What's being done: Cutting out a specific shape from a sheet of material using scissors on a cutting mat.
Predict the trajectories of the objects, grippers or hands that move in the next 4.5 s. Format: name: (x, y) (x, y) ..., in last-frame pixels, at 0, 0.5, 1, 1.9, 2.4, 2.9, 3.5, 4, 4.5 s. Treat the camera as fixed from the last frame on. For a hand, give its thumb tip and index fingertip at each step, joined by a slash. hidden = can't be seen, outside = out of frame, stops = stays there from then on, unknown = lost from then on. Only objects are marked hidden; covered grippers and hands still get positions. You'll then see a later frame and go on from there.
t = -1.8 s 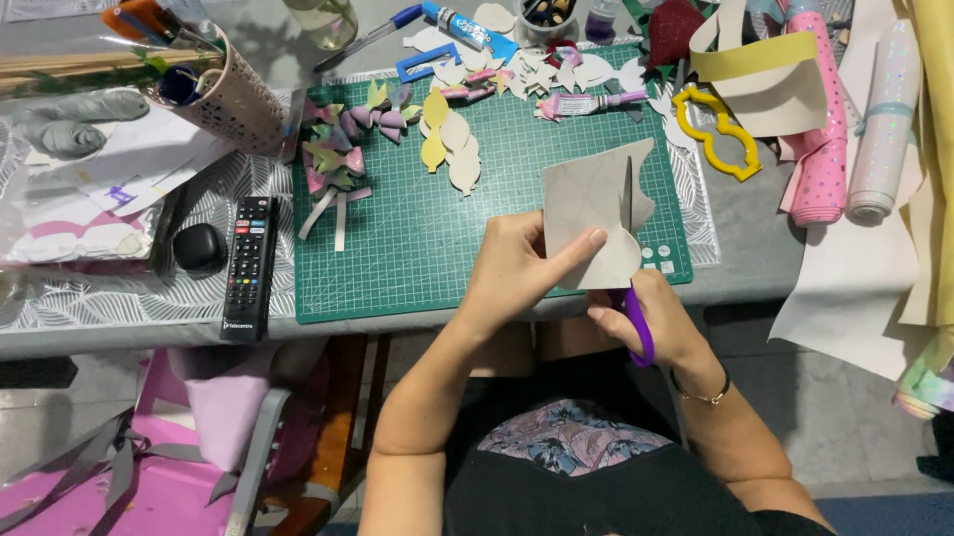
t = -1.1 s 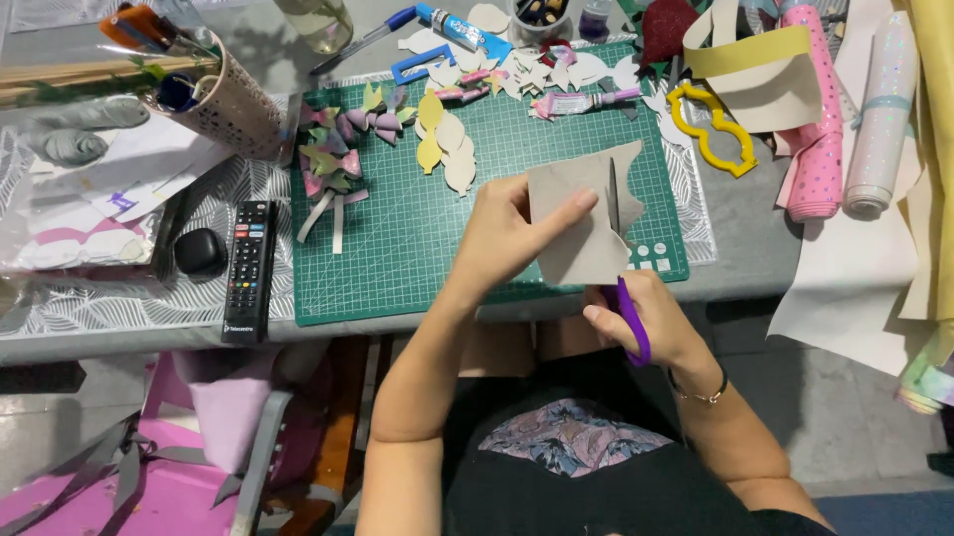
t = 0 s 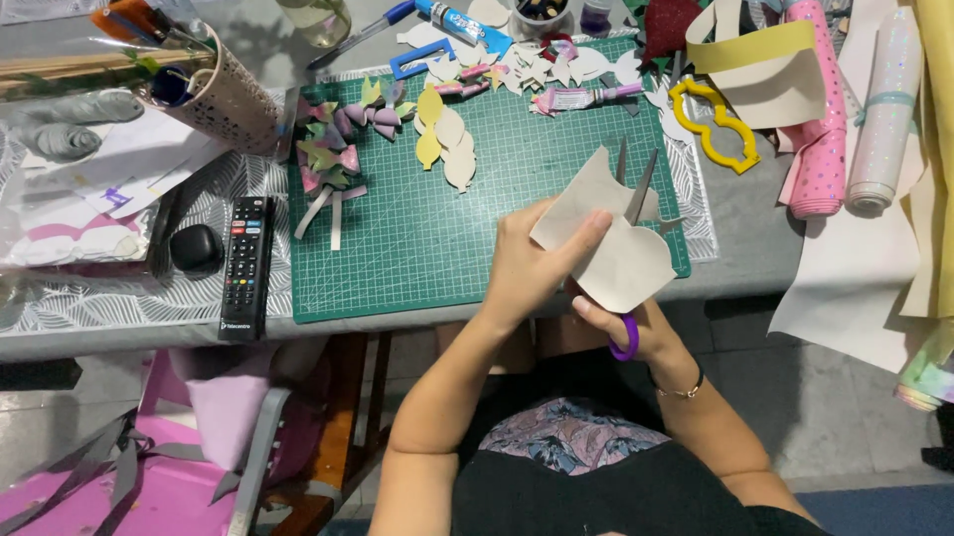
purple-handled scissors: (626, 256) (626, 259) (629, 257) (625, 264) (622, 269) (623, 269) (626, 268) (630, 271) (640, 277)
cream sheet of craft material: (604, 234) (604, 238) (601, 242) (585, 251) (577, 250) (574, 252) (572, 254) (566, 256) (562, 261)
left hand: (612, 219)/(586, 235) (612, 224)/(591, 234) (612, 224)/(578, 245) (600, 230)/(579, 242) (602, 218)/(589, 226) (594, 225)/(582, 231) (602, 227)/(571, 245) (594, 230)/(557, 249) (598, 237)/(565, 255)
right hand: (570, 312)/(574, 276) (576, 310)/(582, 279) (579, 318)/(588, 284) (585, 324)/(595, 308) (585, 318)/(602, 331) (590, 320)/(610, 338) (597, 322)/(608, 320) (607, 325)/(631, 328) (622, 325)/(650, 324)

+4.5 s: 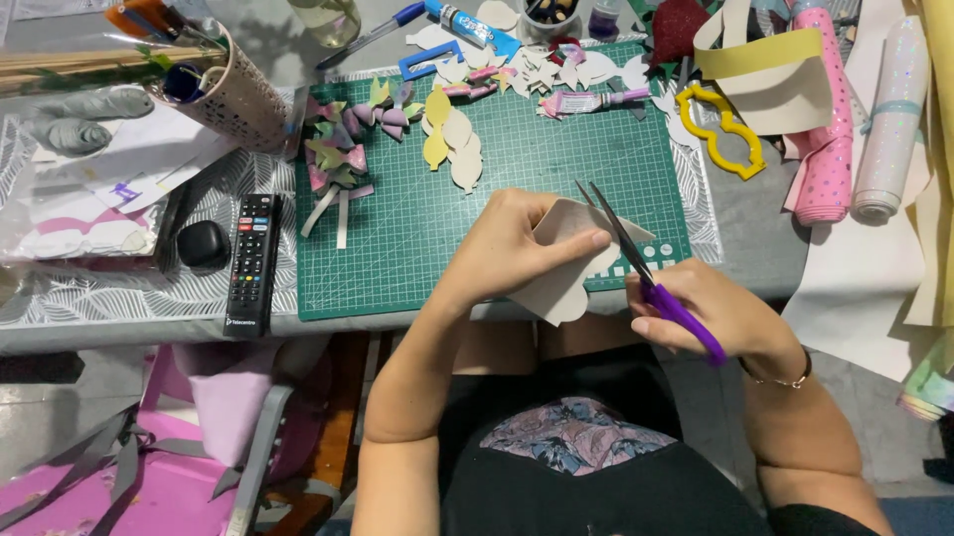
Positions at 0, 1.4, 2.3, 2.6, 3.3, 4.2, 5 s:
purple-handled scissors: (645, 277) (681, 220) (631, 207) (711, 162) (702, 216) (629, 276) (633, 279)
cream sheet of craft material: (568, 259) (530, 251) (550, 293) (572, 185) (584, 168) (608, 170) (614, 168)
left hand: (605, 236)/(571, 252) (548, 210)/(538, 217) (562, 229)/(546, 269) (564, 245)/(571, 230) (588, 212)/(584, 206) (608, 226)/(609, 221) (613, 231)/(616, 224)
right hand: (626, 324)/(654, 324) (624, 246)/(634, 254) (581, 261)/(611, 253) (624, 183)/(664, 199) (634, 232)/(648, 256) (606, 328)/(617, 312) (606, 329)/(626, 318)

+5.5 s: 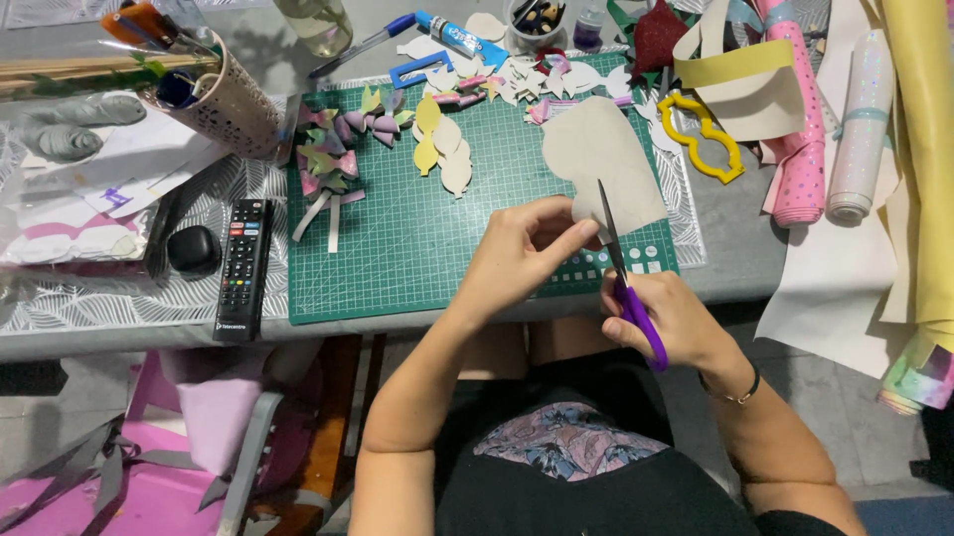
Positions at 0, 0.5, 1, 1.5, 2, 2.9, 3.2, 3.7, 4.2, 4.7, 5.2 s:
purple-handled scissors: (620, 277) (614, 250) (605, 216) (601, 238) (608, 242) (615, 245) (617, 247) (614, 252) (617, 253) stops
cream sheet of craft material: (601, 167) (600, 141) (591, 102) (581, 126) (583, 150) (592, 152) (594, 152) (603, 153) (607, 157) (623, 167) (624, 170)
left hand: (598, 228)/(603, 221) (591, 182)/(589, 180) (587, 148)/(578, 162) (590, 174)/(578, 198) (588, 197)/(577, 220) (591, 206)/(582, 227) (610, 205)/(590, 239) (591, 205)/(585, 222) (596, 208)/(580, 235) (606, 216)/(606, 224) (598, 214)/(600, 222)
right hand: (594, 326)/(617, 319) (585, 295)/(613, 287) (571, 258)/(589, 259) (564, 285)/(577, 279) (573, 300)/(574, 285) (580, 301)/(583, 294) (579, 306)/(579, 289) (579, 304)/(586, 296) (581, 307)/(588, 300) (588, 309)/(588, 295) (589, 310)/(599, 308)

